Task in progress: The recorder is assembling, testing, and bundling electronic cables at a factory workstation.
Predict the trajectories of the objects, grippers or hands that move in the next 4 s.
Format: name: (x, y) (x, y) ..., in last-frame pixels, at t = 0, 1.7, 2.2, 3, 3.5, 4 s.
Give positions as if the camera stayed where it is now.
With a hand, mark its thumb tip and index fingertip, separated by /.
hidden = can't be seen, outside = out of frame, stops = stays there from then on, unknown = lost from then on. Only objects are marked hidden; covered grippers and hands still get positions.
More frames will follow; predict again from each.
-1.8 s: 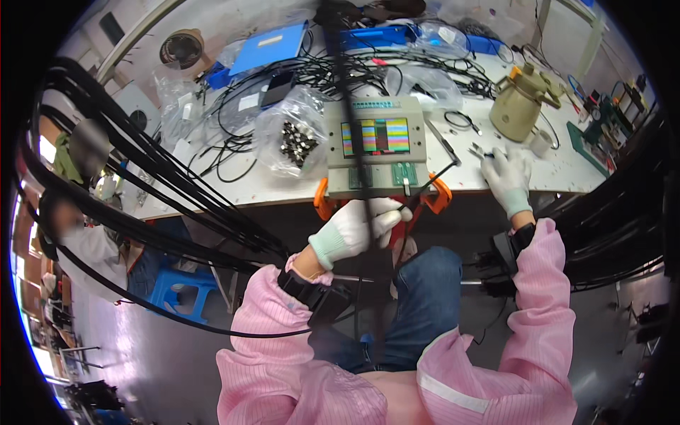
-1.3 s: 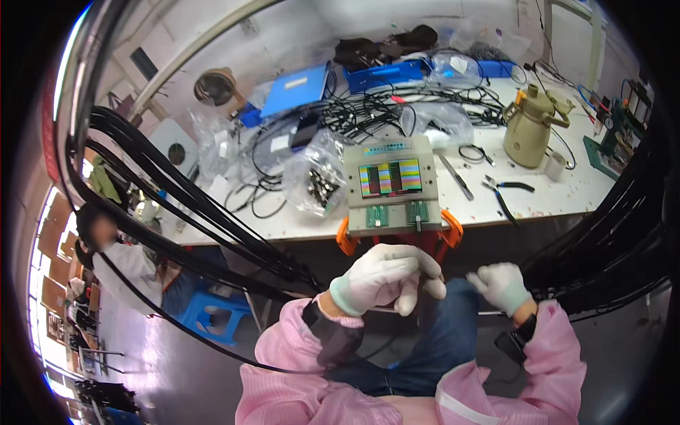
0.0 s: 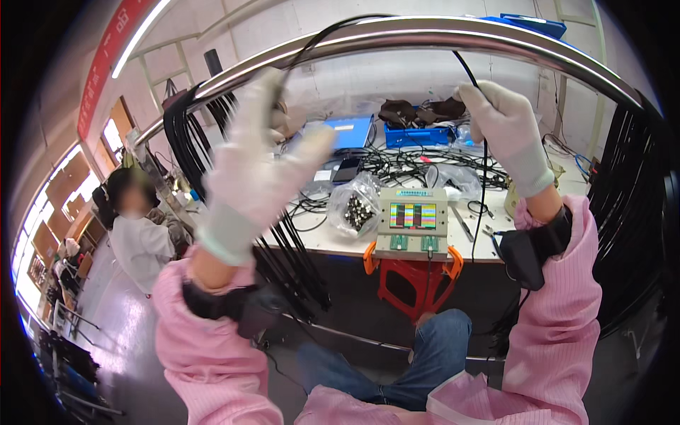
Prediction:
black USB cable: hidden hidden hidden (370, 339) (382, 362) (373, 365)
left hand: (315, 127)/(273, 74) (139, 163)/(139, 141) unknown
right hand: (463, 90)/(458, 104) (573, 299)/(566, 295) (603, 304)/(617, 289) (402, 338)/(385, 345) (386, 334)/(382, 347) (392, 338)/(397, 338)

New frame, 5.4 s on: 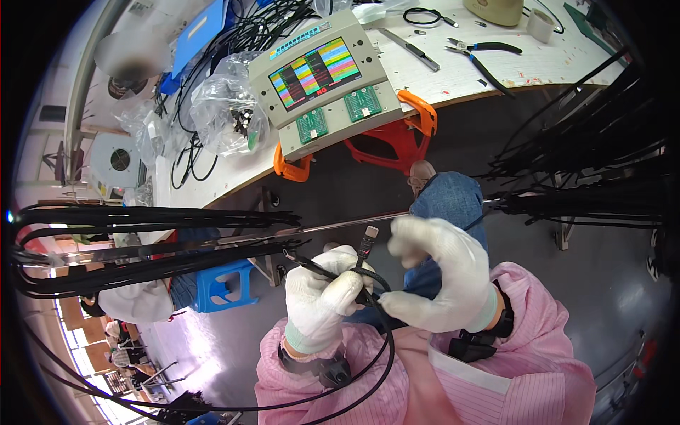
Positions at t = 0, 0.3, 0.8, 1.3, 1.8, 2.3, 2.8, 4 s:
black USB cable: (387, 324) (386, 330) (388, 329) (404, 315) (389, 323) (378, 332) (342, 334) (344, 312)
left hand: (360, 278)/(368, 276) (367, 283)/(374, 279) (379, 280)/(374, 269) (394, 292)/(378, 274) (378, 280)/(374, 272) (379, 269)/(379, 259) (372, 277)/(387, 274) (377, 256)/(390, 258)
right hand: (386, 289)/(394, 254) (386, 282)/(384, 228) (397, 270)/(402, 267) (405, 252)/(402, 249) (409, 259)/(404, 245) (401, 347)/(398, 326) (411, 262)/(406, 252) (410, 221)/(398, 218)

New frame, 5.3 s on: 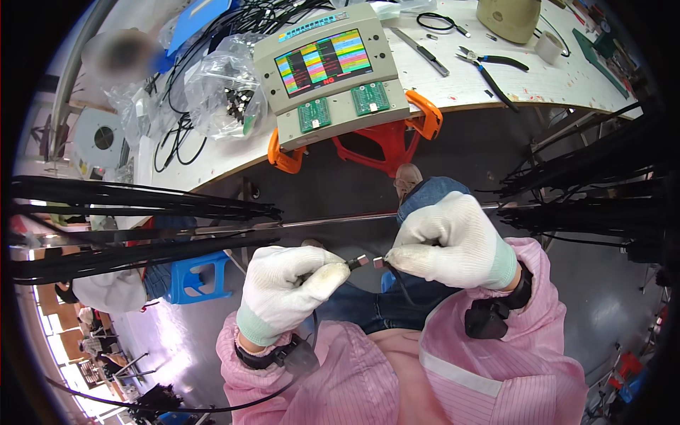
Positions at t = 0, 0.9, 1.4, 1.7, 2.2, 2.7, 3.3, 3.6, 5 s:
black USB cable: (406, 293) (406, 284) (406, 283) (378, 223) (379, 246) (304, 145) (207, 203) hidden hidden
left hand: (342, 265)/(340, 267) (358, 265)/(357, 278) (356, 264)/(354, 273) (311, 258)/(304, 241) (360, 261)/(363, 233) (354, 221)/(365, 214) (285, 173)/(297, 181) (176, 71)/(194, 90) unknown
right hand: (393, 261)/(403, 266) (392, 258)/(409, 266) (389, 252)/(406, 261) (408, 193)/(402, 198) (427, 177)/(409, 165) (390, 216)/(385, 213) (455, 242)/(459, 246) (501, 232)/(507, 216) unknown

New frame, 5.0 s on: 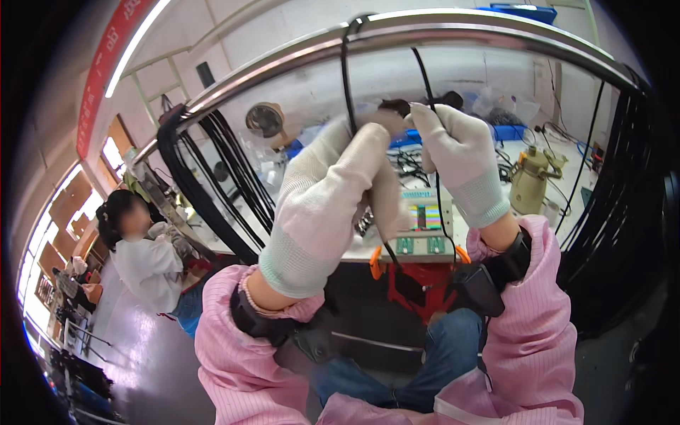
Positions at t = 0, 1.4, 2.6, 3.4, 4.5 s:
blue and black cutting pliers: (499, 228) (499, 228) (408, 286) (368, 254) (474, 228)
black USB cable: (351, 106) (342, 201) (295, 298) (269, 308) (324, 315)
left hand: (349, 133)/(379, 143) (401, 304)/(406, 306) (387, 276)/(390, 276) (347, 245)/(353, 249) (391, 339)/(389, 343)
right hand: (420, 111)/(414, 133) (490, 242)/(502, 231) (416, 309)/(408, 278) (378, 269)/(380, 257) (476, 231)/(491, 222)

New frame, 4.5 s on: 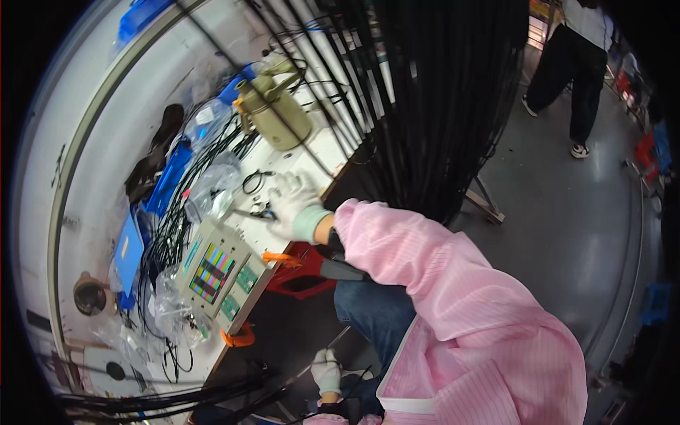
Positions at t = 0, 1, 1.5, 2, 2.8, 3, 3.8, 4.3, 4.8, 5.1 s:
black USB cable: hidden hidden hidden (150, 344) (385, 406) (392, 402) (335, 396) (333, 396) outside (136, 222)
left hand: (329, 349)/(333, 352) (257, 381)/(249, 376) unknown
right hand: (271, 215)/(274, 191) (397, 196)/(381, 178) (483, 163)/(476, 127) (367, 371)/(356, 372) (317, 359)/(320, 359) (309, 361)/(303, 348) (279, 299)/(284, 312) (262, 291)/(264, 306) (267, 294)/(255, 306) (261, 311)/(241, 306)

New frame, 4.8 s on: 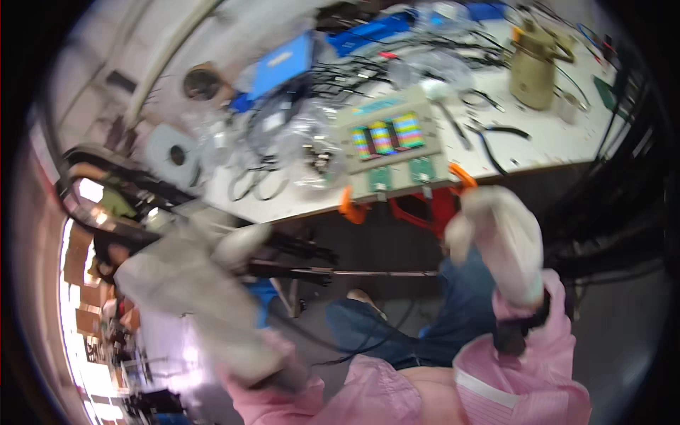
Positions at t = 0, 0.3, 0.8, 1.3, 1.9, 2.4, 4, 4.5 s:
black USB cable: (356, 351) (398, 34) (481, 260) (477, 262) (477, 262) (477, 262) (418, 277) (425, 251)
black USB cable: hidden hidden hidden (224, 233) (322, 336) (394, 374) (410, 359) (408, 356)
left hand: (281, 287)/(247, 239) (395, 312)/(406, 265) (95, 160)/(79, 155) (144, 163)/(128, 147) (405, 336)/(414, 336) (380, 254)/(396, 256) (391, 199)/(399, 231) (390, 192)/(404, 221)
right hand: (495, 215)/(462, 210) (495, 228)/(465, 203) (545, 204)/(521, 233) (508, 222)/(454, 235) (409, 284)/(394, 298) (398, 288)/(403, 287) (436, 206)/(429, 233) (438, 198)/(433, 224)

